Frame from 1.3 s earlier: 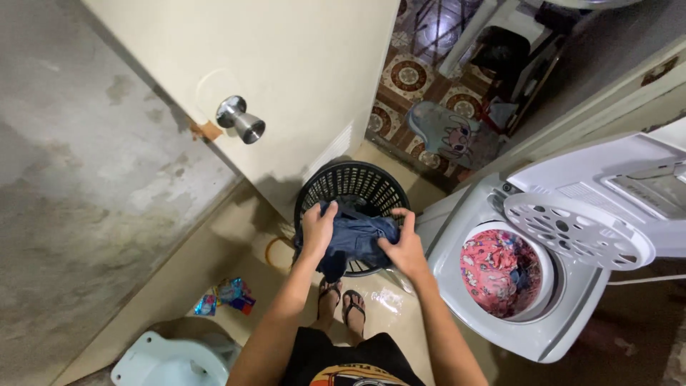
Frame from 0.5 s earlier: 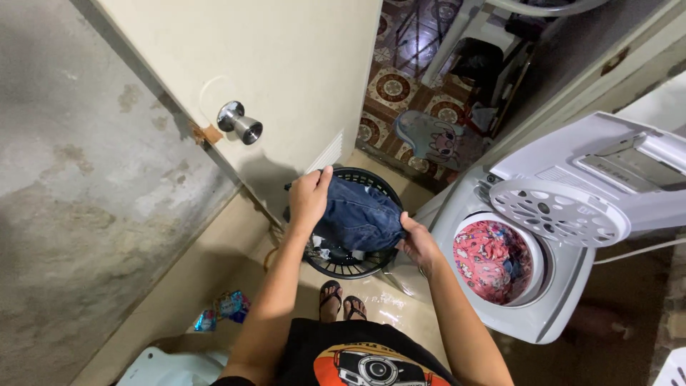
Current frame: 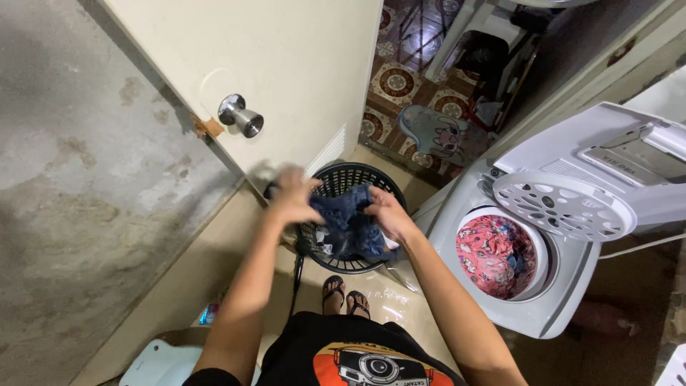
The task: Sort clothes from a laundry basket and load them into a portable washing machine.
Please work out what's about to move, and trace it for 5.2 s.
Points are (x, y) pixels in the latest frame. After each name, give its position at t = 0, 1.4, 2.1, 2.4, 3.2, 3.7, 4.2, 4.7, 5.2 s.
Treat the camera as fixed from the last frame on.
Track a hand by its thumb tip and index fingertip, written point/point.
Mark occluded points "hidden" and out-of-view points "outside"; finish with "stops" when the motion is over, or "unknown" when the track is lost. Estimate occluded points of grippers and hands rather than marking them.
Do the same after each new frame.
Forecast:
dark blue denim shorts: (349, 222) (325, 218) (313, 224) (320, 219) (323, 220) (379, 212) (496, 208) (540, 234) (481, 257)
small light blue sock: hidden hidden (319, 207) (315, 206) (289, 191) (372, 269) stops
white floral underwear: hidden (382, 205) hidden hidden hidden hidden (355, 224) stops
left hand: (322, 219)/(317, 178) (308, 209)/(313, 192) (295, 212)/(301, 200) (293, 211)/(299, 195) (276, 202)/(278, 192) (313, 156)/(313, 174) (433, 156)/(432, 162) (531, 222)/(528, 222) (464, 228)/(453, 229)
right hand: (365, 213)/(353, 191) (399, 181)/(393, 183) (354, 249)/(344, 236) (349, 236)/(345, 234) (380, 259)/(386, 240) (458, 216)/(471, 205) (576, 215)/(609, 194) (581, 246)/(598, 233) (530, 259)/(540, 241)

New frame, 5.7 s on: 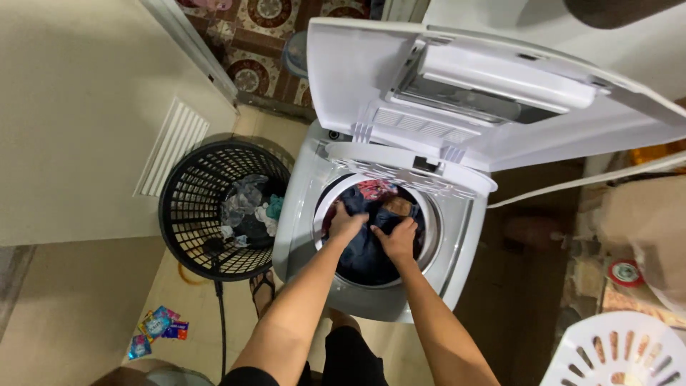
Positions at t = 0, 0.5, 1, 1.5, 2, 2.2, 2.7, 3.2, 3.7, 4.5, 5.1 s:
small light blue sock: (322, 248) (322, 248) (322, 248) (322, 248) (322, 248) (322, 248) (322, 248) (322, 248) (310, 248) (313, 261) (388, 213)
left hand: (359, 214)/(341, 200) (353, 215)/(331, 205) (353, 252)/(342, 208) (355, 237)/(343, 206) (324, 265)/(334, 258) (269, 281)/(275, 280) (246, 274)/(248, 267) (261, 260)/(255, 257) (258, 251)/(261, 248) (301, 264)/(311, 257) (386, 219)/(383, 196)
right hand: (374, 227)/(405, 217) (404, 227)/(423, 216) (380, 258)/(410, 216) (392, 242)/(405, 220) (321, 265)/(315, 247) (260, 293)/(257, 277) (299, 277)/(296, 272) (309, 272)/(310, 257) (297, 264)/(301, 258) (290, 302)/(290, 290) (393, 236)/(396, 226)

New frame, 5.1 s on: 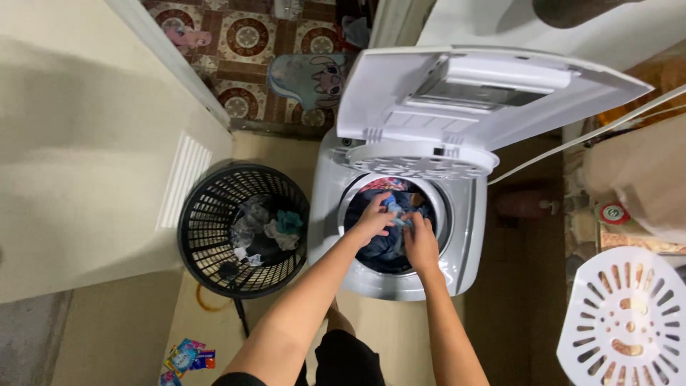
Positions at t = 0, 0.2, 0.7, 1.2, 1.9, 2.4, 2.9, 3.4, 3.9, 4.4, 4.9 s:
small light blue sock: (396, 210) (411, 205) (417, 222) stops
teal shorts: (288, 222) (288, 222) (288, 222) (288, 222) (286, 221) (288, 230) (242, 263) (191, 294) (204, 304) (220, 276) (237, 273)
left hand: (395, 215)/(389, 195) (398, 215)/(392, 192) (346, 242)/(352, 234) (255, 283)/(257, 275) (248, 276)/(248, 273) (259, 278)/(261, 275) (239, 292)/(241, 287) (174, 298)/(203, 292) (176, 293)/(179, 276) (199, 271)/(206, 272) (219, 267)/(231, 261)
right hand: (406, 227)/(408, 218) (416, 224)/(424, 214) (355, 233)/(352, 223) (264, 279)/(262, 271) (284, 241)/(285, 234) (284, 243)/(288, 238) (257, 276)/(254, 268) (199, 303)/(186, 298) (237, 293)/(246, 293) (210, 263)/(204, 260) (214, 268)/(215, 261)

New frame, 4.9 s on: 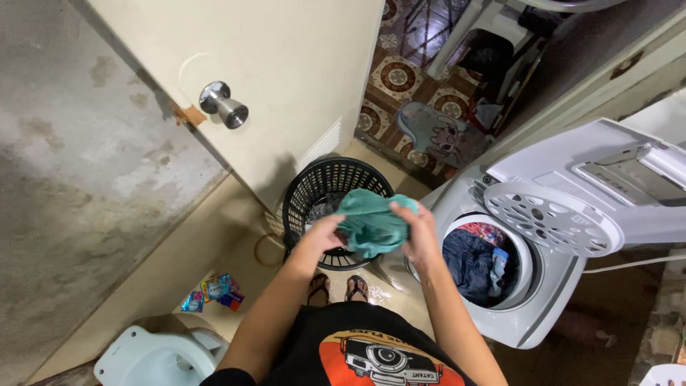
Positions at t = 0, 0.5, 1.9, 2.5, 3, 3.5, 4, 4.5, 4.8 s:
teal shorts: (374, 222) (363, 218) (367, 225) (356, 212) (360, 218) (367, 202) (368, 203) (385, 221) (382, 223)
left hand: (348, 214)/(353, 216) (326, 193)/(333, 199) (343, 244)/(344, 224) (354, 199)/(361, 192) (341, 189)/(363, 204) (343, 178)/(351, 177) (349, 195)/(359, 189) (343, 217)/(334, 214) (349, 216)/(344, 207)
right hand: (396, 205)/(396, 201) (408, 211)/(416, 223) (408, 191)/(395, 197) (405, 207)/(397, 205) (388, 204)/(376, 205) (436, 207)/(441, 203) (384, 205)/(391, 202) (434, 224)/(428, 211) (437, 246)/(425, 232)

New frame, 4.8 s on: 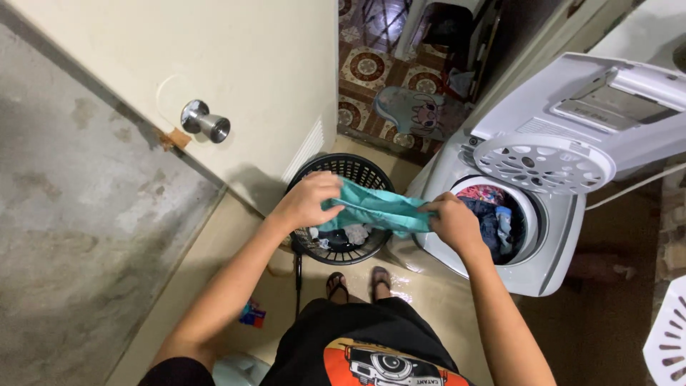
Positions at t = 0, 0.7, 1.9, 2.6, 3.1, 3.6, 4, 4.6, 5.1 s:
teal shorts: (375, 209) (444, 226) (552, 225) (476, 230) (467, 229) (476, 233) stops
white floral underwear: (357, 233) (357, 233) (357, 233) (357, 233) (357, 233) (357, 233) (357, 233) (357, 233) (343, 227)
left hand: (342, 209)/(336, 200) (411, 200)/(404, 187) (521, 196)/(510, 183) (443, 252)/(449, 237) (459, 260)/(456, 256) (401, 235)/(402, 229) (316, 247)/(319, 246) stops
right hand: (434, 222)/(420, 210) (510, 218)/(494, 222) (599, 221)/(596, 201) (499, 269)/(492, 264) (474, 243)/(476, 225) (430, 231)/(426, 224) (350, 243)/(351, 239) (353, 249)/(357, 251) (343, 241)/(342, 235)

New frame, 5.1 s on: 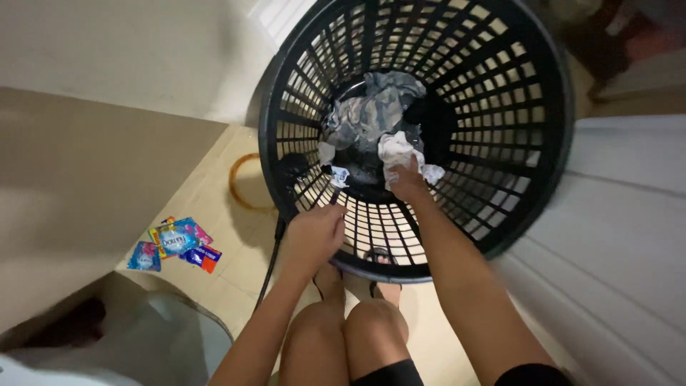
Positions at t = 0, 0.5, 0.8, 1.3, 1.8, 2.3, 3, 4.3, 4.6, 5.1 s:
white floral underwear: (399, 157) (405, 174) (409, 227) hidden hidden hidden hidden hidden outside hidden
left hand: (340, 219)/(342, 211) (354, 228)/(362, 218) (356, 274)/(363, 256) outside unknown
right hand: (393, 181)/(392, 169) (403, 191)/(410, 185) (409, 223)/(418, 208) unknown

